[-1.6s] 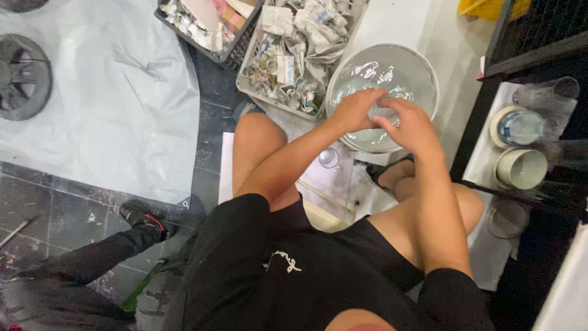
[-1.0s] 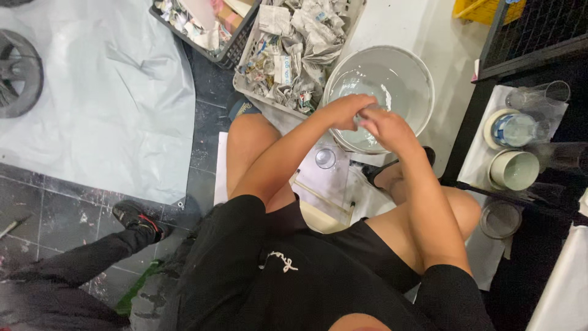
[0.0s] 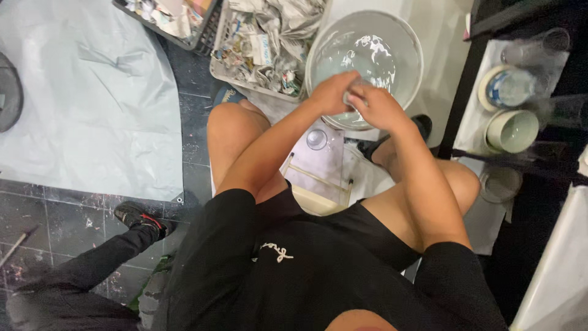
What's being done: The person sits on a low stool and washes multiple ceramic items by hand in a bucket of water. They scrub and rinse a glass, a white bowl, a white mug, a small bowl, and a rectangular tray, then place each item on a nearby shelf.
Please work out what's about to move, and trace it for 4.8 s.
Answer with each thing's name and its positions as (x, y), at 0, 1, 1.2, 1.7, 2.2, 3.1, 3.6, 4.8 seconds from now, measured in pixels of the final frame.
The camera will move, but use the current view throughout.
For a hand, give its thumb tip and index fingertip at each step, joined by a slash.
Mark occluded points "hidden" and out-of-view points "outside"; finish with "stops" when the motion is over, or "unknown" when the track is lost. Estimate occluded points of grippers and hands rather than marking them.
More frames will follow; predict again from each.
clear drinking glass: (354, 95) (321, 101) (320, 107) (319, 87) (356, 82) (344, 92) (343, 99) (334, 87)
left hand: (355, 110)/(358, 79) (338, 106)/(326, 89) (338, 103)/(325, 107) (325, 104)/(312, 81) (351, 99)/(346, 69) (343, 107)/(340, 77) (343, 108)/(343, 82) (335, 102)/(325, 67)
right hand: (351, 100)/(349, 93) (363, 92)/(363, 73) (365, 90)/(364, 70) (368, 81)/(367, 61) (379, 74)/(371, 63) (344, 119)/(342, 94) (337, 122)/(339, 102) (362, 99)/(363, 79)

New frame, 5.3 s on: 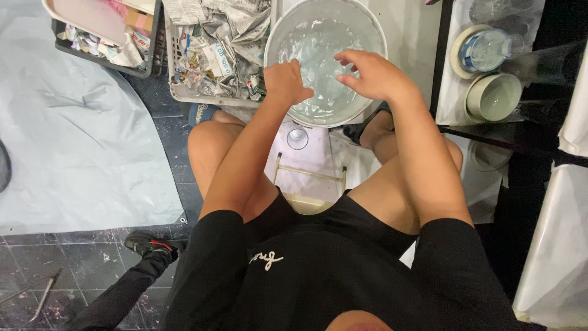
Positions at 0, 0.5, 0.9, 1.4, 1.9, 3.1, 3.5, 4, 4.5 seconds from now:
clear drinking glass: (301, 77) (309, 81) (304, 83) (302, 82) (301, 64) (319, 66) (319, 66) (320, 74) (323, 64)
left hand: (310, 95)/(291, 73) (315, 97)/(305, 64) (319, 61)/(303, 75) (313, 77)/(302, 76) (314, 71)/(296, 47) (324, 82)/(320, 46) (321, 80)/(317, 51) (318, 91)/(323, 59) (322, 79)/(321, 48)
right hand: (339, 80)/(337, 58) (331, 71)/(329, 48) (332, 62)/(330, 44) (329, 65)/(328, 44) (339, 65)/(338, 44) (335, 84)/(317, 76) (329, 89)/(321, 81) (324, 99)/(311, 77) (320, 91)/(315, 75)

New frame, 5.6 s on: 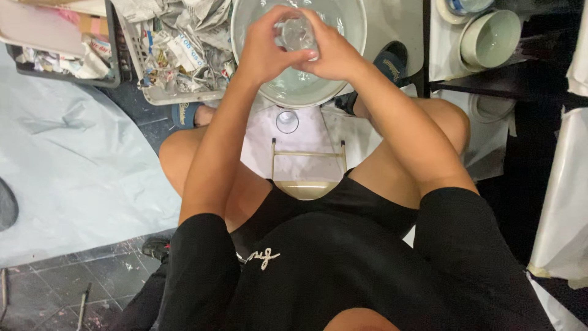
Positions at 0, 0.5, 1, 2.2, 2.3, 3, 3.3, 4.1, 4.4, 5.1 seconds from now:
clear drinking glass: (298, 35) (308, 49) (313, 75) (292, 44) (298, 54) (312, 64) (307, 62) (294, 68) (301, 75) (286, 56)
left hand: (311, 56)/(296, 17) (283, 60)/(272, 38) (287, 62)/(274, 49) (280, 44)/(275, 35) (296, 50)/(290, 39) (316, 77)/(314, 73) (303, 64)/(297, 52) (273, 69)/(271, 57) (282, 71)/(273, 56) (272, 68)/(267, 48)
right hand: (297, 70)/(298, 10) (313, 78)/(317, 38) (291, 68)/(313, 57) (291, 63)/(290, 32) (292, 63)/(289, 35) (307, 84)/(304, 50) (304, 81)/(313, 45) (295, 85)/(302, 52) (294, 91)/(303, 64) (290, 75)/(289, 37)

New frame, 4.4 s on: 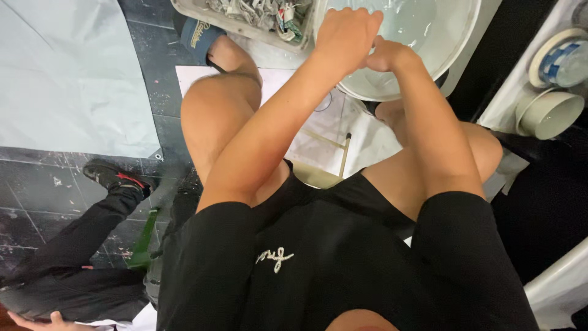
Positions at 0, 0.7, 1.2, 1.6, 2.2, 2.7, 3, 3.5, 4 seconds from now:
clear drinking glass: (369, 53) (378, 29) (417, 37) (422, 36) (407, 45) (390, 45) (388, 30) (391, 27) (397, 22)
left hand: (369, 46)/(370, 24) (364, 39)/(374, 12) (390, 60)/(410, 11) (410, 52)/(422, 0) (392, 55)/(410, 16) (373, 53)/(391, 19) (380, 42)/(385, 24) (369, 25)/(377, 9) (364, 26)/(376, 2)
right hand: (356, 68)/(375, 41) (361, 49)/(386, 5) (395, 56)/(447, 10) (419, 65)/(453, 33) (397, 71)/(407, 43) (383, 72)/(394, 45) (396, 41)/(387, 37) (437, 15)/(396, 22) (444, 37)/(438, 35)

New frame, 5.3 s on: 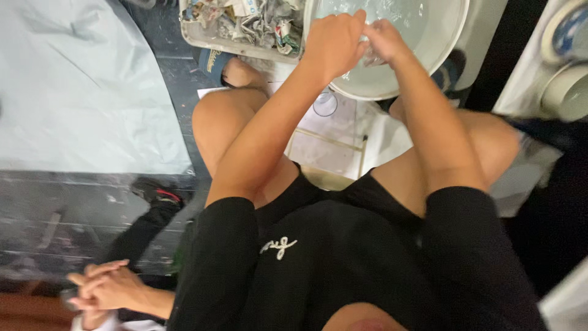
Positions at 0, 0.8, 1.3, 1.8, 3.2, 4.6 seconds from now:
clear drinking glass: (370, 48) (369, 61) (366, 61) (379, 36) (371, 24) (370, 34)
left hand: (360, 46)/(353, 30) (360, 56)/(359, 42) (356, 59)/(360, 48) (356, 46)/(369, 22) (374, 49)/(370, 0) (360, 63)/(365, 26)
right hand: (357, 29)/(366, 32) (357, 49)/(367, 37) (340, 67)/(344, 48) (366, 59)/(375, 20) (364, 52)/(377, 23) (361, 37)/(363, 43)

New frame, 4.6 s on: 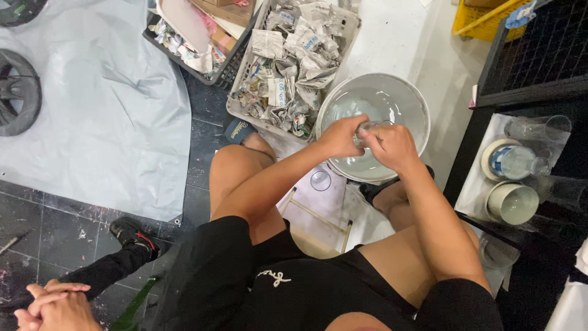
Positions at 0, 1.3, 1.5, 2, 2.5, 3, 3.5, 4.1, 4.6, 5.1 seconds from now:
clear drinking glass: (369, 134) (366, 129) (364, 125) (367, 120) (364, 124) (393, 83) (484, 211) outside outside outside
left hand: (362, 152)/(365, 129) (359, 149)/(350, 122) (364, 144)/(351, 121) (374, 133)/(366, 106) (371, 137)/(364, 112) (381, 95)/(375, 86) (435, 184)/(465, 166) (463, 252)/(497, 246) (459, 267)/(492, 264) (457, 299)/(491, 302)
right hand: (364, 134)/(364, 138) (373, 131)/(378, 117) (376, 129)/(382, 113) (369, 138)/(375, 123) (363, 143)/(372, 131) (396, 121)/(406, 103) (482, 260)/(556, 247) outside outside outside

